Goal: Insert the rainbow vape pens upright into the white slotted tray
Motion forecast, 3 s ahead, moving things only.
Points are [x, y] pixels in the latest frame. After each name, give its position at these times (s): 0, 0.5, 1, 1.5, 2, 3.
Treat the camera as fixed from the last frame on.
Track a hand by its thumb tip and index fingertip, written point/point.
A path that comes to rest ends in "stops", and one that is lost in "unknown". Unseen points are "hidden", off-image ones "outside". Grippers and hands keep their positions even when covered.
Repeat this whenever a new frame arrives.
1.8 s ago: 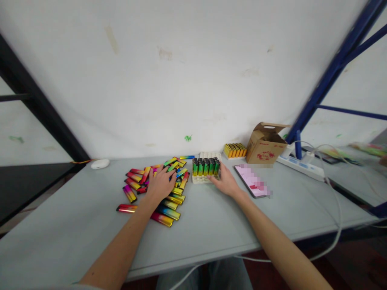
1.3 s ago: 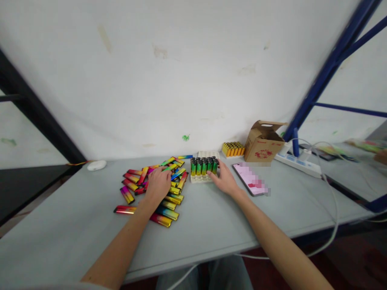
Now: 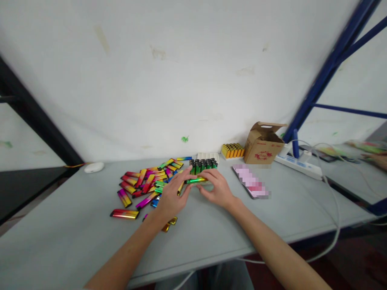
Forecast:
green and gold vape pen: [197, 180] [207, 172] [208, 176] [217, 173] [216, 172] [214, 174]
left hand: [191, 184]/[190, 167] [189, 183]/[188, 168] [186, 181]/[189, 175] [186, 181]/[190, 180] [186, 181]/[190, 180] [183, 178]/[186, 177]
right hand: [199, 186]/[196, 177] [202, 178]/[201, 174] [207, 170]/[202, 175] [217, 166]/[220, 178] [216, 169]/[217, 177] [213, 168]/[211, 171]

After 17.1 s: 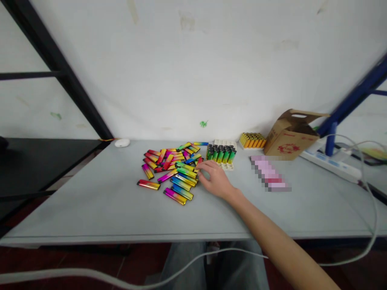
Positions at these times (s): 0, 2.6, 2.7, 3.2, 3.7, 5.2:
right hand: [199, 173]/[195, 170] [219, 152]/[215, 160] [224, 151]/[219, 162] [229, 149]/[223, 160] [229, 154]/[230, 163] [222, 157]/[219, 152]

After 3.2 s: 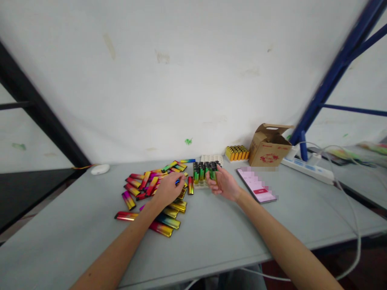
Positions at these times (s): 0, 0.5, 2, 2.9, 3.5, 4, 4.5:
left hand: [184, 177]/[185, 180] [186, 185]/[188, 187] [187, 185]/[189, 189] [185, 182]/[187, 184] [183, 182]/[186, 184] [170, 174]/[172, 176] [170, 173]/[175, 174]
right hand: [214, 167]/[209, 178] [215, 172]/[217, 181] [208, 176]/[204, 171] [204, 179]/[204, 174] [208, 182]/[219, 155] [209, 188]/[218, 160] [209, 184]/[214, 164]

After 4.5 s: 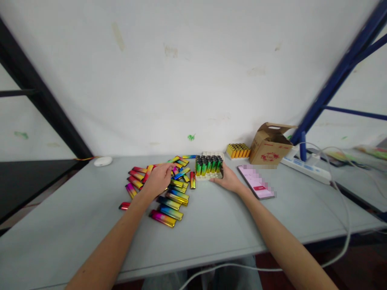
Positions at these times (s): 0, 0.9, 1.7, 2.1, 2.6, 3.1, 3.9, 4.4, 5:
green and gold vape pen: hidden hidden [177, 184] [177, 184] [178, 184] [179, 182] [198, 176] [206, 175] [219, 173]
left hand: [173, 167]/[177, 169] [177, 177]/[172, 168] [149, 163]/[149, 162] [158, 165]/[157, 165] [179, 188]/[180, 185] [183, 173]/[185, 175] [192, 176]/[193, 174] [193, 178]/[190, 165] [187, 169]/[188, 166]
right hand: [210, 180]/[215, 160] [194, 206]/[188, 185] [199, 189]/[195, 183] [199, 189]/[195, 185] [200, 189]/[195, 186] [200, 186]/[197, 173] [203, 177]/[202, 179] [200, 178]/[201, 178] [215, 169]/[213, 167]

